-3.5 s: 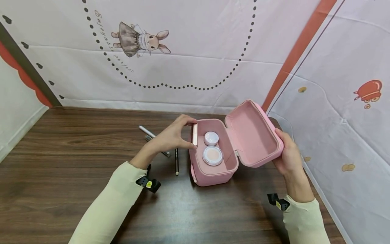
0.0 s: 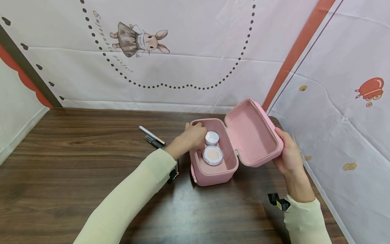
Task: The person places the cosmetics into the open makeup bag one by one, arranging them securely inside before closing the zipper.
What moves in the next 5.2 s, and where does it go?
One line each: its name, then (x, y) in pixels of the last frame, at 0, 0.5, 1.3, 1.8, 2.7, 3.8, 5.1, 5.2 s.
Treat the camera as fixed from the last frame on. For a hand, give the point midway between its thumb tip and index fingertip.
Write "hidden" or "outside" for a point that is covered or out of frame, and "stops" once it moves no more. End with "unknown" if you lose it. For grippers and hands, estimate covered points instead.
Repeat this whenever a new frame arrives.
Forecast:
left hand: (201, 145) (200, 145) (202, 135) (191, 131) (156, 158) (140, 176) stops

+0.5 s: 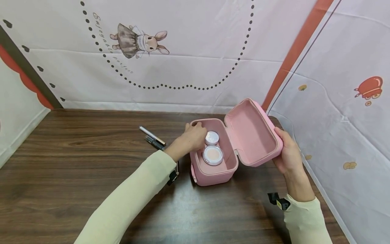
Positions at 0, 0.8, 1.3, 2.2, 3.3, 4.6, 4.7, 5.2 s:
left hand: (200, 145) (202, 135) (191, 131) (156, 158) (140, 176) (140, 176) (140, 175) (143, 170)

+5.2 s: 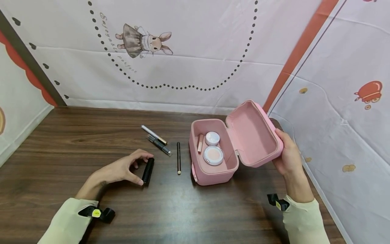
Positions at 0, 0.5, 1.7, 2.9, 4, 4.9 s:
thick black cosmetic tube: (148, 171) (158, 166) (190, 146) (198, 134) (197, 135) (197, 139)
left hand: (144, 168) (155, 163) (188, 145) (199, 132) stops

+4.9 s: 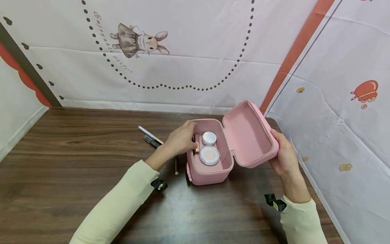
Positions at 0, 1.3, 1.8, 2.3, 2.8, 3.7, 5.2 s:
dark makeup pen with clear caps: (154, 143) (154, 143) (154, 143) (156, 146) (157, 148) (156, 151) (157, 144)
left hand: (194, 133) (166, 131) (151, 132) (144, 137) (144, 143) (146, 149) (144, 131)

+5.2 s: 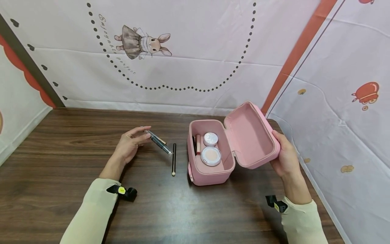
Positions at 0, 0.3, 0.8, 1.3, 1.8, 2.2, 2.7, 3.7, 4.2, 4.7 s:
dark makeup pen with clear caps: (160, 144) (164, 143) (172, 143) (185, 140) (198, 148) (197, 152) (197, 156) stops
left hand: (146, 131) (153, 130) (161, 127) (173, 125) (191, 130) (197, 136) (200, 144) (196, 145) (198, 143) (190, 140)

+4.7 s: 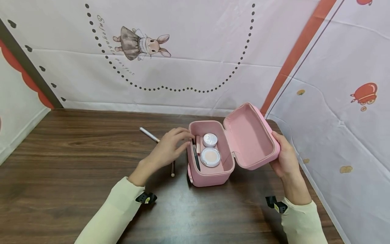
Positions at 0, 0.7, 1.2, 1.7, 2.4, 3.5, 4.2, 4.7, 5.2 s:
white makeup pen with gold cap: (152, 136) (152, 136) (152, 136) (153, 137) (153, 145) (157, 151) (151, 155) (152, 155) (158, 152)
left hand: (189, 141) (173, 142) (161, 140) (158, 146) (155, 140) (155, 137) (152, 141) (151, 141) (154, 137)

